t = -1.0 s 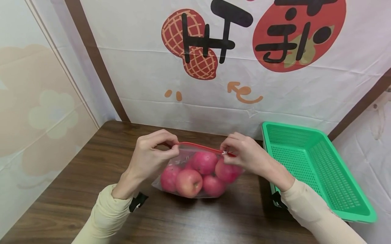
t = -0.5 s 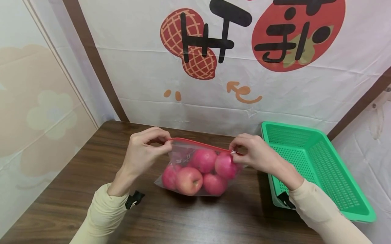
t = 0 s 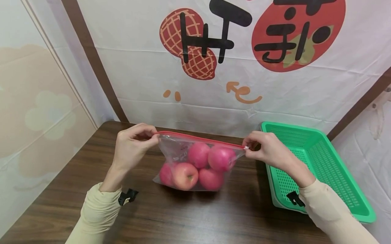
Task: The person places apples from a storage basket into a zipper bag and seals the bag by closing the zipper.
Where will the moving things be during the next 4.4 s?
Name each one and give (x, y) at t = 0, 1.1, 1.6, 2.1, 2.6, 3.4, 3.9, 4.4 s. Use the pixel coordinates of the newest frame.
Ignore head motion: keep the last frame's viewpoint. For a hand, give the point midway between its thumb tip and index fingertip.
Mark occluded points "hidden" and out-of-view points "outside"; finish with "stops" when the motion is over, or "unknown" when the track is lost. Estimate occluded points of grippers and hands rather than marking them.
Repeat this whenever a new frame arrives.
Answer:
clear zipper bag of red apples: (195, 164) (192, 171) (188, 181) (187, 188) (189, 189) (193, 189) (181, 188) (167, 177)
left hand: (151, 135) (139, 164) (138, 189) (141, 203) (142, 192) (174, 191) (155, 176) (140, 165)
right hand: (237, 150) (230, 175) (228, 199) (225, 217) (225, 219) (251, 194) (252, 193) (259, 190)

